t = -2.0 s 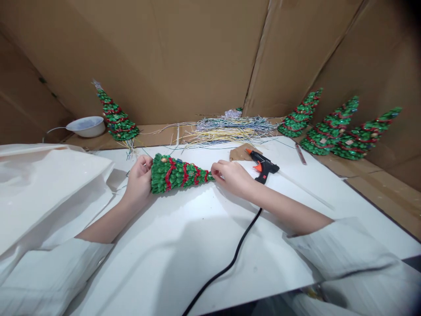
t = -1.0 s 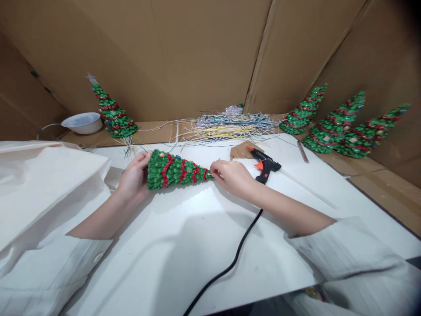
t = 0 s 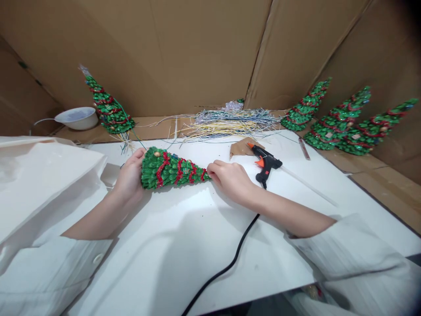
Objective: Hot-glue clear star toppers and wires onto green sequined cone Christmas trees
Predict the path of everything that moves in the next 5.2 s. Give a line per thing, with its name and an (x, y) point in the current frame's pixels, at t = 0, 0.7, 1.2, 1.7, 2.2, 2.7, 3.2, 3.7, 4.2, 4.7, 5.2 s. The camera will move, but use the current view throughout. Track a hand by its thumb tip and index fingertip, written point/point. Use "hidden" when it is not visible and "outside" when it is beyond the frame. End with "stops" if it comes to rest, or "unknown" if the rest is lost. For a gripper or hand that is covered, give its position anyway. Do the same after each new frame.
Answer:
right hand: (215, 173)/(211, 177) (216, 175)/(212, 177) (212, 178)/(209, 175) (211, 179)/(209, 175) (210, 180)/(208, 175) (211, 180)/(207, 176) (210, 180)/(206, 176) stops

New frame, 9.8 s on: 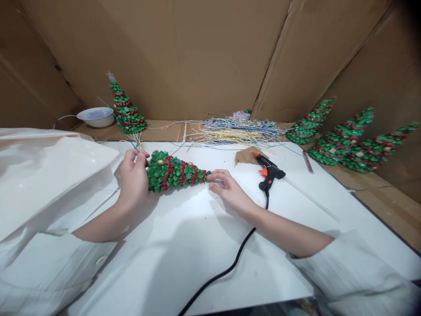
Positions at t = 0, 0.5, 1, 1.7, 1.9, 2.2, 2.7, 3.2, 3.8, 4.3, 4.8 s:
green sequined cone Christmas tree: (175, 173) (175, 174) (174, 174) (174, 174) (174, 175) (175, 174) (175, 175) (178, 176) (181, 173) (179, 172) (180, 163)
clear star topper: (218, 182) (219, 182) (218, 181) (218, 181) (218, 181) (219, 181) (216, 182) (216, 180) (217, 177) (219, 177) (219, 128)
right hand: (210, 184)/(207, 180) (209, 184)/(206, 181) (211, 183)/(206, 181) (210, 184)/(206, 182) (212, 184)/(207, 182) (211, 182)/(207, 181) (210, 183)/(207, 180) (208, 182)/(205, 182) (211, 180)/(209, 171) (210, 177)/(209, 178) (202, 138)/(210, 143)

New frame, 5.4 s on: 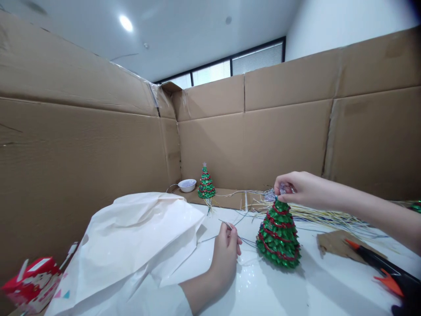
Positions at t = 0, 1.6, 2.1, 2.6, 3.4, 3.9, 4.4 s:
green sequined cone Christmas tree: (279, 233) (274, 231) (274, 231) (274, 231) (275, 234) (275, 237) (275, 242)
clear star topper: (284, 189) (274, 191) (274, 191) (274, 191) (273, 193) (275, 196) (272, 199)
slim craft knife with clear handle: outside outside outside outside outside (341, 219) (339, 251)
right hand: (279, 197)/(279, 198) (380, 147)/(384, 158) outside outside (405, 193)/(417, 199) (333, 216)/(337, 219) (312, 240)/(298, 228)

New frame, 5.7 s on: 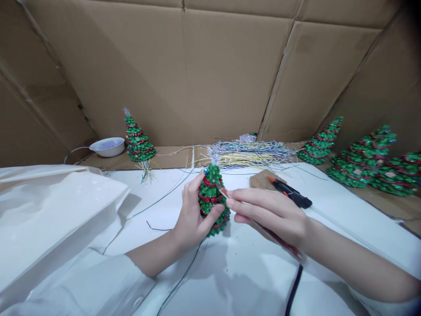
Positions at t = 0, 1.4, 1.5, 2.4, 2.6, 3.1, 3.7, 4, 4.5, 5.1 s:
slim craft knife with clear handle: (260, 226) (255, 183) (254, 183) (277, 217) (266, 225) (255, 220) (254, 218) (261, 210) (260, 202) (253, 224)
right hand: (241, 215)/(224, 207) (249, 177)/(239, 179) (248, 175)/(237, 178) (253, 207)/(241, 199) (243, 217)/(231, 205) (238, 214)/(224, 207) (237, 213)/(225, 203) (242, 205)/(231, 198) (246, 192)/(236, 188) (236, 214)/(226, 205)

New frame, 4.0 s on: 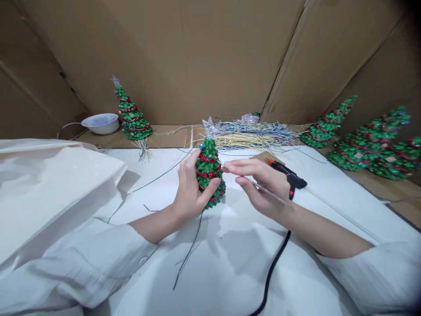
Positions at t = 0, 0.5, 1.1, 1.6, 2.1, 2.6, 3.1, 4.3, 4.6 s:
slim craft knife with clear handle: (257, 186) (256, 178) (248, 199) (261, 175) (255, 163) (252, 199) (255, 162) (262, 160) (275, 164)
right hand: (238, 181)/(227, 175) (243, 169)/(233, 165) (231, 190)/(222, 180) (242, 168)/(234, 165) (246, 153)/(233, 157) (232, 189)/(222, 178) (244, 152)/(233, 156) (254, 151)/(233, 157) (253, 154)/(241, 162)

